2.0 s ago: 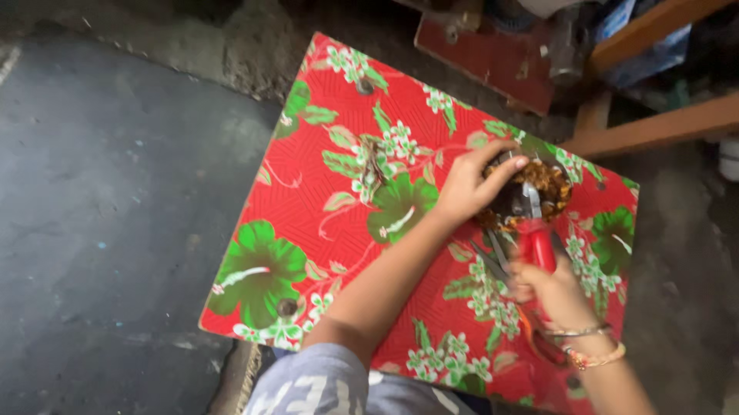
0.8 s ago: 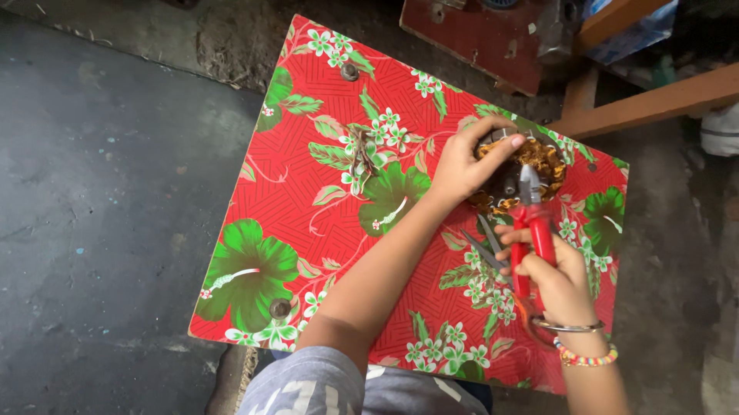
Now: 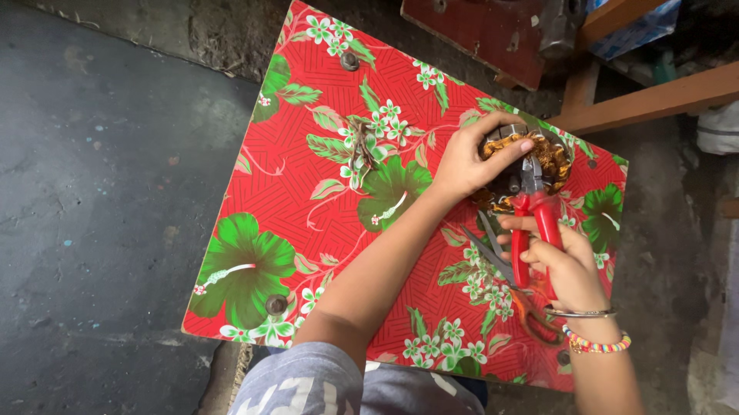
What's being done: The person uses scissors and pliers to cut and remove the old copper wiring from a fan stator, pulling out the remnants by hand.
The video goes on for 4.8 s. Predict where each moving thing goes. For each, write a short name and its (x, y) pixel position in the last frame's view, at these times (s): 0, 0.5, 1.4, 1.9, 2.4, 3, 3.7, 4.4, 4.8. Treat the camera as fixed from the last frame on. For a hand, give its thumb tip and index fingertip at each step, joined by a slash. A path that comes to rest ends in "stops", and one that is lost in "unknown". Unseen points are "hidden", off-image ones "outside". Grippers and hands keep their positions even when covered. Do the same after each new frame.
round fan stator with copper windings: (522, 168) (524, 164) (511, 127) (511, 123) (519, 113) (532, 124) (541, 129) (547, 129) (537, 120)
red-handled cutting pliers: (535, 210) (529, 211) (511, 175) (499, 170) (501, 159) (511, 166) (515, 159) stops
left hand: (529, 145)/(522, 128) (529, 145)/(521, 125) (510, 102)/(498, 73) (503, 100)/(493, 79) (495, 107)/(480, 77) (518, 129)/(484, 112) (529, 148)/(488, 127) (532, 148)/(495, 121) (524, 143)/(486, 125)
right hand: (532, 251)/(512, 226) (514, 236)/(502, 224) (516, 198)/(501, 185) (480, 190)/(476, 177) (481, 181)/(475, 165) (498, 184)/(493, 163) (498, 180)/(492, 160) (501, 172)/(492, 161) (504, 176)/(492, 168)

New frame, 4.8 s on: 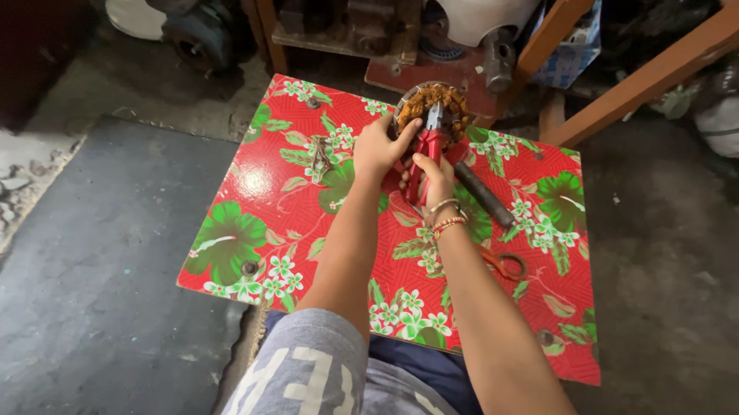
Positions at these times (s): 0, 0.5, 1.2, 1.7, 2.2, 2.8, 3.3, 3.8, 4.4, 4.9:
round fan stator with copper windings: (431, 112) (432, 113) (430, 113) (429, 115) (428, 116) (428, 115) (426, 115) (434, 129) (442, 133) (435, 126)
red-handled cutting pliers: (431, 142) (431, 142) (430, 141) (429, 145) (431, 144) (429, 145) (428, 148) (434, 172) (434, 178) (448, 191)
left hand: (421, 124)/(404, 126) (420, 123)/(402, 125) (416, 123)/(403, 120) (414, 125)/(401, 124) (414, 125)/(400, 130) (415, 126)/(400, 125) (412, 125)/(400, 122) (418, 135)/(399, 132) (420, 140)/(402, 128) (416, 131)/(396, 127)
right hand: (420, 155)/(416, 155) (419, 155)/(415, 153) (415, 155)/(416, 158) (414, 159)/(415, 148) (421, 174)/(414, 154) (420, 176)/(411, 155) (410, 166)/(416, 156) (446, 184)/(426, 185) (420, 197)/(416, 184) (435, 207)/(444, 204)

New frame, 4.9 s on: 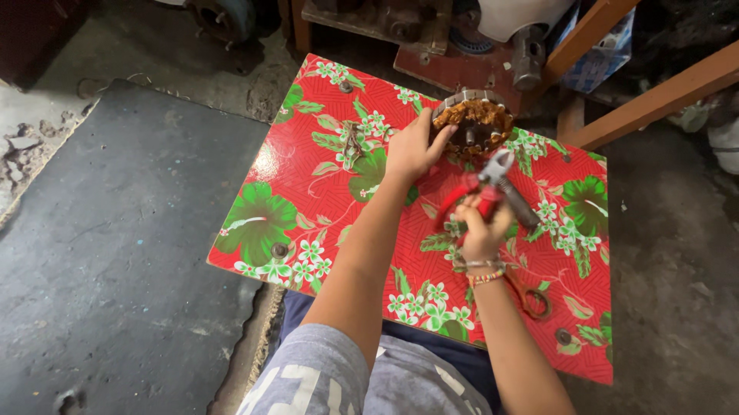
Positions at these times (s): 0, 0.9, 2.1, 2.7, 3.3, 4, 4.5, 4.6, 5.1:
round fan stator with copper windings: (472, 122) (465, 110) (458, 114) (458, 109) (461, 107) (462, 113) (461, 114) (461, 114) (463, 122)
red-handled cutting pliers: (483, 188) (551, 139) (508, 156) (459, 186) (473, 138) (472, 139) (482, 135) (479, 135) (470, 148)
left hand: (454, 126)/(432, 121) (446, 116)/(430, 119) (440, 118)/(426, 118) (438, 116)/(423, 120) (442, 116)/(426, 120) (443, 120)/(426, 126) (443, 121)/(429, 128) (444, 119)/(428, 125) (445, 127)/(428, 129)
right hand: (468, 203)/(477, 200) (519, 171)/(539, 167) (478, 177)/(492, 177) (435, 210)/(435, 191) (482, 153)/(458, 140) (483, 157)/(459, 141) (488, 146)/(471, 141) (482, 142)/(472, 148) (456, 160)/(458, 164)

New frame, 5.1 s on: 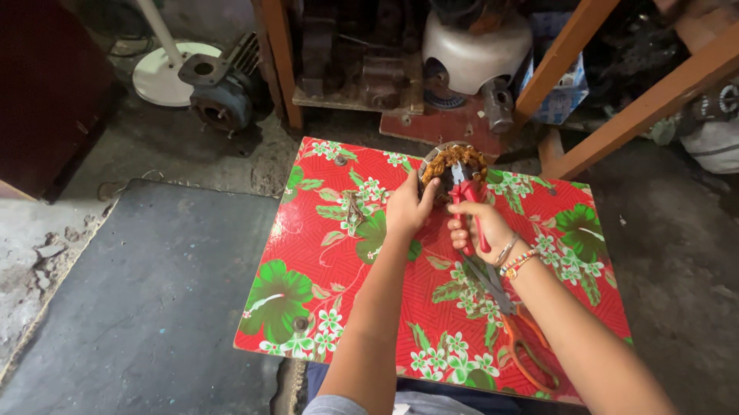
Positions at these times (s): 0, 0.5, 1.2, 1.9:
round fan stator with copper windings: (453, 173) (448, 167) (429, 171) (441, 168)
red-handled cutting pliers: (464, 196) (447, 193) (428, 197) (445, 196)
left hand: (437, 180)/(422, 183) (442, 205)/(426, 201) (443, 202)/(438, 206) (420, 194)/(414, 200)
right hand: (454, 209)/(456, 212) (442, 204)/(438, 211) (427, 216)/(424, 217) (448, 215)/(435, 211)

